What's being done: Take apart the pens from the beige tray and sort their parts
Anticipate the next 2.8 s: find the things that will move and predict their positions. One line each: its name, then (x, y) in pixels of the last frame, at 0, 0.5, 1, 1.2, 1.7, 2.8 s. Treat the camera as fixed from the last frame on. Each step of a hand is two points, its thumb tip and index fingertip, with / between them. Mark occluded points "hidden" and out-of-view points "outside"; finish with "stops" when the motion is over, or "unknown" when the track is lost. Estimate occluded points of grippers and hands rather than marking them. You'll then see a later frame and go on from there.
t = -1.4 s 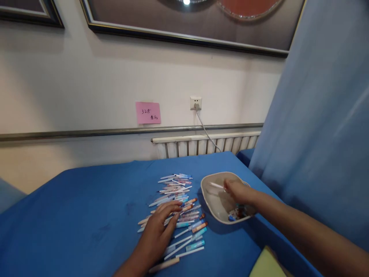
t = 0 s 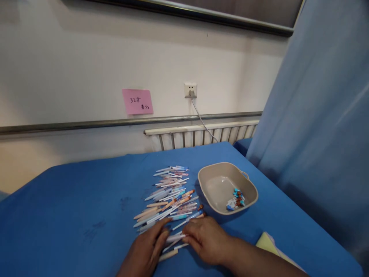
pale pink pen: (178, 238) (176, 238) (178, 239) (177, 242) hidden (165, 209)
left hand: (169, 237)/(173, 218) (171, 250)/(176, 229) (172, 248)/(180, 233) (171, 245)/(175, 228) (151, 232)/(160, 221) (163, 212)/(163, 217)
right hand: (186, 242)/(185, 240) (185, 245)/(185, 244) (186, 245)/(186, 245) (185, 246)/(186, 246) (189, 235)/(189, 238) (178, 206)/(180, 201)

